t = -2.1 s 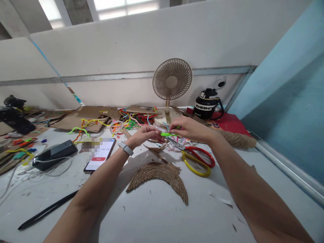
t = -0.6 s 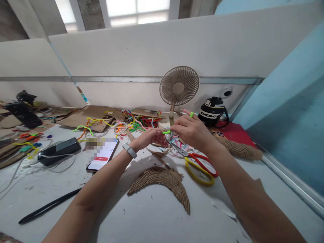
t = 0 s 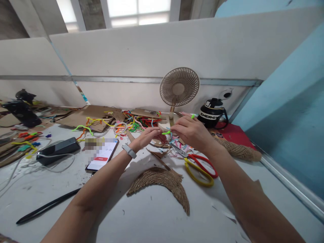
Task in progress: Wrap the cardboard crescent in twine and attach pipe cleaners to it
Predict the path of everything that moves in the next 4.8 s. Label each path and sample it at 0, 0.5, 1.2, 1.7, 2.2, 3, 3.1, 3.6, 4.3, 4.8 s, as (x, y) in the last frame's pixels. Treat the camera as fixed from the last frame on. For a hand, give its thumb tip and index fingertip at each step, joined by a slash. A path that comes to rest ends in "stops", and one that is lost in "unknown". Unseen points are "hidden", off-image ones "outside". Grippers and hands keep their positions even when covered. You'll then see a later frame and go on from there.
neon green pipe cleaner: (167, 133) (167, 138) (169, 140) (170, 142) (170, 144) (170, 143) (170, 144) (171, 144) (171, 138) (171, 139)
left hand: (164, 131)/(164, 137) (163, 133)/(164, 140) (164, 139)/(165, 142) (164, 141)/(165, 145) (165, 142)/(165, 145) (163, 143)/(165, 145) (164, 143)/(165, 146) (165, 145)/(168, 148) (167, 137)/(167, 140) (167, 136)/(167, 142)
right hand: (173, 129)/(170, 132) (172, 135)/(172, 138) (172, 137)/(175, 141) (172, 139)/(176, 143) (172, 140)/(174, 144) (173, 140)/(175, 144) (173, 140)/(175, 144) (173, 141)/(173, 144) (174, 136)/(176, 138) (174, 137)/(178, 138)

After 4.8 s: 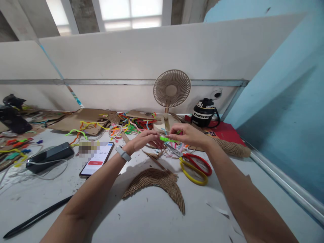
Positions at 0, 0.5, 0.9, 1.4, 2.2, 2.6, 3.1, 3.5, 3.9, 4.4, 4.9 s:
neon green pipe cleaner: (165, 139) (165, 136) (164, 133) (164, 135) (164, 135) (163, 134) (164, 134) (165, 133) (165, 134) (168, 135) (168, 127)
right hand: (167, 137)/(171, 139) (166, 136)/(168, 133) (165, 135)/(167, 133) (165, 137)/(166, 137) (165, 137)/(166, 137) (164, 136)/(165, 134) (164, 136)/(165, 134) (167, 136)/(163, 125) (169, 136)/(167, 134) (173, 134)/(164, 128) (169, 125)/(173, 132)

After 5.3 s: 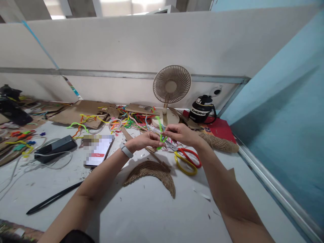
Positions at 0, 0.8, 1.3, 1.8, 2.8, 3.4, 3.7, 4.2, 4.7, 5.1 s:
neon green pipe cleaner: (161, 136) (155, 126) (160, 135) (161, 129) (159, 135) (161, 128) (162, 132) (161, 127) stops
left hand: (164, 144)/(161, 147) (161, 126)/(161, 130) (162, 134)/(160, 137) (162, 125)/(160, 132) (165, 139)/(158, 143) (165, 127)/(161, 134) (166, 133)/(163, 139) (165, 125)/(160, 132) (166, 127)/(161, 134) (161, 122)/(159, 136)
right hand: (162, 134)/(167, 138) (161, 130)/(163, 137) (165, 138)/(165, 146) (165, 131)/(167, 136) (163, 137)/(168, 143) (166, 129)/(168, 137) (163, 136)/(166, 142) (166, 129)/(166, 135) (168, 128)/(168, 135) (167, 128)/(167, 131)

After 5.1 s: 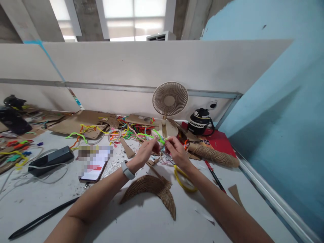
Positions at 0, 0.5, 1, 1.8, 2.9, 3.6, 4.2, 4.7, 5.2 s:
neon green pipe cleaner: (161, 140) (159, 141) (159, 143) (159, 142) (162, 147) stops
left hand: (159, 136)/(158, 150) (157, 134)/(157, 138) (156, 136)/(155, 139) (155, 136)/(153, 138) (159, 142)/(157, 142) (160, 148)/(159, 148) stops
right hand: (165, 141)/(166, 145) (163, 143)/(164, 147) (163, 143)/(164, 146) (162, 144)/(163, 143) (163, 150)/(164, 150) stops

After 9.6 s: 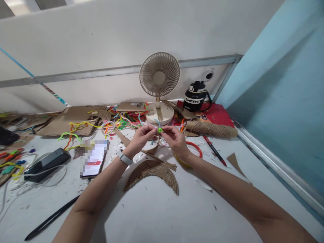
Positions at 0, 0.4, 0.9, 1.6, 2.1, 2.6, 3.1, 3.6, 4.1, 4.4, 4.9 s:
neon green pipe cleaner: (159, 130) (160, 129) (160, 131) (159, 132) (159, 132) (159, 133) (159, 132) (158, 132) (156, 137) (156, 139) (155, 140)
left hand: (158, 130)/(156, 132) (159, 130)/(157, 133) (160, 131)/(157, 134) (159, 131)/(158, 129) (158, 132)/(158, 129) (157, 132)/(158, 128) (157, 134)/(159, 126) (160, 139)/(160, 128) (158, 142)/(157, 136) stops
right hand: (161, 133)/(162, 130) (162, 132)/(161, 131) (163, 135)/(160, 134) (162, 134)/(160, 134) (161, 134)/(160, 133) (161, 135)/(160, 133) (162, 136)/(157, 132) (162, 134)/(158, 132) (161, 138)/(156, 137) stops

